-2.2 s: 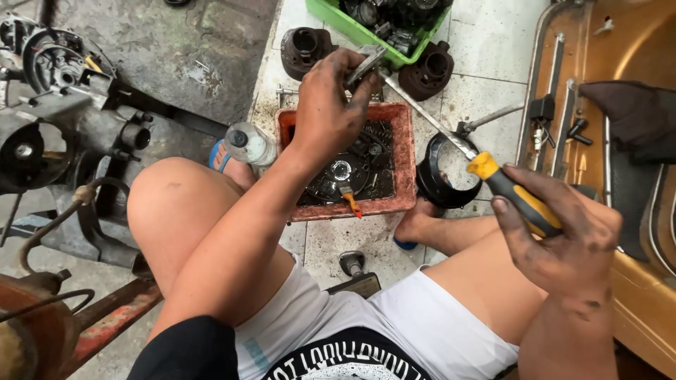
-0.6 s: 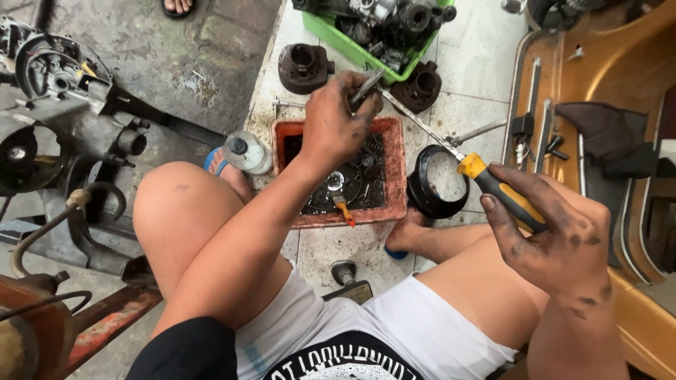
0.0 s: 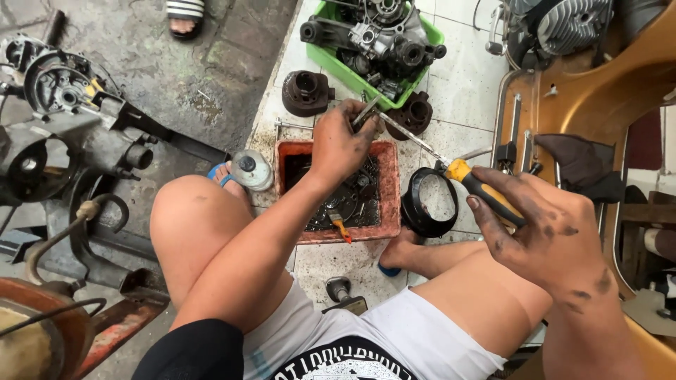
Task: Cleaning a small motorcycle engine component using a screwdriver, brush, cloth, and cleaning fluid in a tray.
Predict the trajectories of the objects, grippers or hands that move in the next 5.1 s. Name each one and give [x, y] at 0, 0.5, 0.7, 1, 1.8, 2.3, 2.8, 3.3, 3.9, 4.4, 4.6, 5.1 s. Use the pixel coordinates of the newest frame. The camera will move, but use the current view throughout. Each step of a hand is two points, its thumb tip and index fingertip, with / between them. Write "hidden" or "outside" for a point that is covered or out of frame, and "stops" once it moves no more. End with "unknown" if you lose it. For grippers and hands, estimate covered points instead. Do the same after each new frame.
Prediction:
yellow and black screwdriver: [457, 170] [455, 168] [456, 167] [456, 168] [461, 171] [461, 172] [462, 171] [464, 170] [455, 170] [456, 187] [459, 188] [457, 203]
small metal reed valve block: [363, 115] [363, 117] [361, 116] [361, 118] [365, 117] [365, 117] [367, 117] [368, 117] [371, 125] [374, 134] stops
left hand: [378, 120]/[373, 115] [376, 121]/[371, 116] [375, 121]/[368, 114] [374, 124]/[367, 116] [377, 124]/[366, 112] [378, 124]/[368, 112] [381, 122]/[372, 112] [381, 124]/[372, 113] [358, 147]/[367, 130] [357, 157]/[370, 133] [358, 154]/[370, 136] [357, 159]/[369, 137]
right hand: [479, 199]/[478, 169] [472, 201]/[472, 168] [475, 199]/[473, 169] [473, 199]/[473, 170] [481, 200]/[480, 172] [480, 199]/[481, 171] [482, 197]/[484, 169] [483, 197]/[486, 166] [475, 202]/[468, 169] [483, 220]/[469, 187] [469, 205]/[472, 189] [461, 223]/[459, 191]

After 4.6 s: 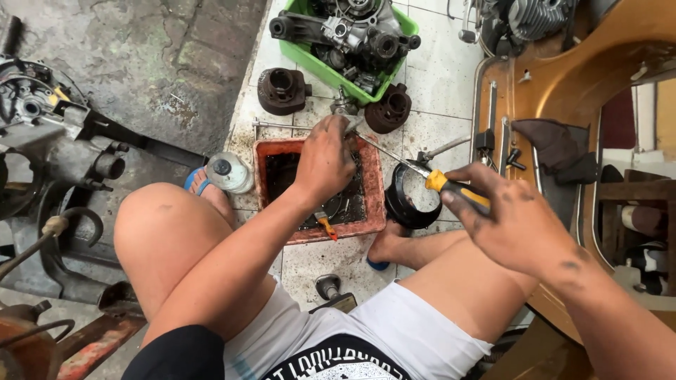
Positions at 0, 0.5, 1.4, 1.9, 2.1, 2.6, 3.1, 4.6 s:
yellow and black screwdriver: [434, 179] [433, 195] [437, 211] [443, 215] [442, 217] [437, 212] [435, 141] [447, 124]
small metal reed valve block: [351, 126] [351, 128] [353, 124] [360, 125] [358, 125] [356, 126] [367, 142] [387, 155]
left hand: [335, 150]/[345, 131] [334, 156]/[344, 133] [339, 151]/[350, 136] [354, 150]/[359, 132] [351, 155]/[359, 133] [367, 135]/[365, 124] [369, 132]/[387, 124] [376, 151]/[383, 141]
right hand: [445, 196]/[448, 180] [438, 214]/[436, 182] [451, 227]/[444, 202] [449, 227]/[448, 214] [456, 222]/[443, 226] [446, 215]/[432, 217] [408, 153]/[419, 155] [405, 141]/[425, 137]

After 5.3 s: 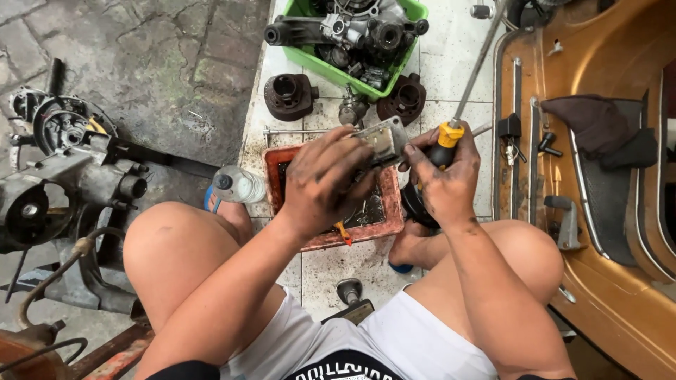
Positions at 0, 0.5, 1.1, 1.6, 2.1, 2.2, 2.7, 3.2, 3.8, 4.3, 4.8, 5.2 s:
yellow and black screwdriver: [451, 133] [427, 140] [409, 148] [451, 139] [508, 171] [509, 177] [514, 178] stops
small metal reed valve block: [379, 145] [367, 146] [368, 165] [413, 147] [503, 148] [499, 160] [481, 169] [409, 128] hidden hidden hidden [312, 114]
dark brown cloth rag: [599, 129] [599, 129] [599, 129] [599, 129] [599, 129] [599, 129] [599, 129] [624, 112] [328, 116] [316, 116] [310, 107] [363, 124]
left hand: [371, 167]/[371, 150] [365, 151]/[358, 134] [387, 193]/[380, 144] [441, 145]/[424, 134] [509, 147]/[508, 141] [510, 151]/[495, 148] [487, 163]/[485, 165] [404, 155]/[404, 111] [330, 111]/[327, 121] [300, 105]/[302, 107] [302, 115]/[311, 113] [284, 79]/[291, 89]
right hand: [411, 144]/[429, 139] [387, 150]/[412, 147] [382, 167]/[400, 155] [452, 149]/[450, 141] [505, 187]/[517, 177] [515, 189]/[521, 181] [554, 163]/[572, 161] [673, 123]/outside [331, 158]/[334, 103] [325, 150]/[315, 119] [321, 149]/[314, 122] [432, 56]/[396, 77]

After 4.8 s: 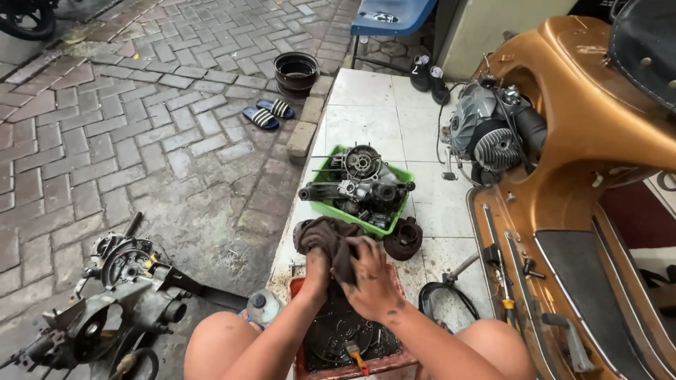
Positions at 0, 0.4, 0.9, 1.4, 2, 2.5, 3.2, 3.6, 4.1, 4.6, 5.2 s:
small metal reed valve block: hidden [330, 251] hidden hidden [356, 235] [347, 228] hidden hidden hidden hidden hidden
dark brown cloth rag: [330, 243] [367, 253] [342, 253] [348, 248] [377, 257] [387, 232] [357, 234] [359, 238] [353, 243] stops
left hand: [322, 252]/[329, 250] [310, 226]/[314, 233] [346, 240]/[343, 232] [344, 242]/[344, 236] [366, 233]/[357, 230] [347, 222]/[352, 229] [354, 247]/[357, 234] [345, 248]/[353, 233] [342, 253]/[350, 235] [347, 256]/[359, 237] [348, 254]/[355, 237]
right hand: [338, 273]/[332, 254] [407, 209]/[388, 221] [325, 296]/[339, 253] [349, 260]/[347, 247] [380, 230]/[381, 220] [410, 217]/[412, 208] [370, 250]/[360, 234] [364, 254]/[367, 230] [359, 251]/[357, 234] [362, 252]/[359, 242] [365, 251]/[355, 237]

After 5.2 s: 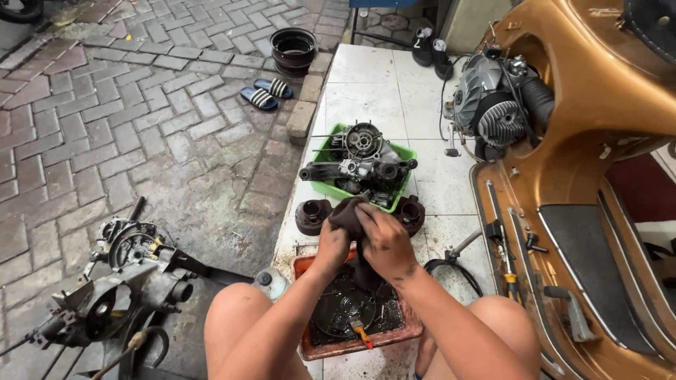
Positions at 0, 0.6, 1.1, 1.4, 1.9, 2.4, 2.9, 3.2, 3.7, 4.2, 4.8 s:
small metal reed valve block: hidden [350, 207] [355, 210] [356, 209] [354, 206] [353, 211] [357, 215] [362, 206] [355, 219] [364, 217] [361, 232]
dark brown cloth rag: [351, 217] [381, 227] [373, 215] [372, 222] [371, 223] [369, 218] [375, 236] [385, 255] [370, 219] [381, 213] [362, 254]
left hand: [349, 230]/[357, 212] [342, 200]/[353, 199] [348, 205]/[361, 212] [348, 206]/[360, 208] [342, 204]/[356, 205] [344, 207]/[356, 212] [365, 206]/[369, 224] [364, 207]/[364, 215] [361, 219]/[358, 219] [370, 214]/[370, 216] [357, 218]/[361, 226]
right hand: [366, 226]/[356, 212] [399, 208]/[397, 202] [358, 224]/[367, 213] [362, 225]/[373, 208] [367, 227]/[368, 203] [365, 229]/[367, 208] [367, 239]/[373, 222] [376, 216]/[385, 216] [361, 224]/[364, 206] [373, 220]/[377, 203] [358, 243]/[356, 213]

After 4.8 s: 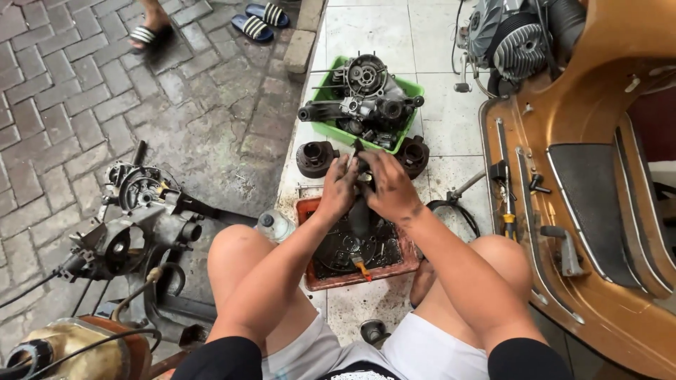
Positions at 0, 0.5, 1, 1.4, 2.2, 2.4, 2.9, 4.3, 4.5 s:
small metal reed valve block: [360, 173] [369, 155] [345, 160] [348, 159] [355, 157] [357, 157] [361, 155] hidden [357, 154]
dark brown cloth rag: [361, 195] [377, 193] [369, 130] [359, 160] [357, 152] [355, 155] [378, 170] [357, 174] [400, 156]
left hand: [357, 159]/[361, 167] [372, 171]/[369, 150] [364, 155]/[369, 149] [362, 158]/[366, 145] [359, 166]/[367, 157] [354, 167]/[364, 157] [365, 162]/[363, 134] [359, 176]/[353, 140] [369, 162]/[358, 134]
right hand: [358, 184]/[355, 154] [368, 172]/[371, 142] [372, 170]/[358, 161] [370, 167]/[360, 165] [365, 166]/[359, 146] [359, 178]/[353, 161] [377, 161]/[372, 150] [356, 189]/[354, 179] [419, 137]/[416, 131]

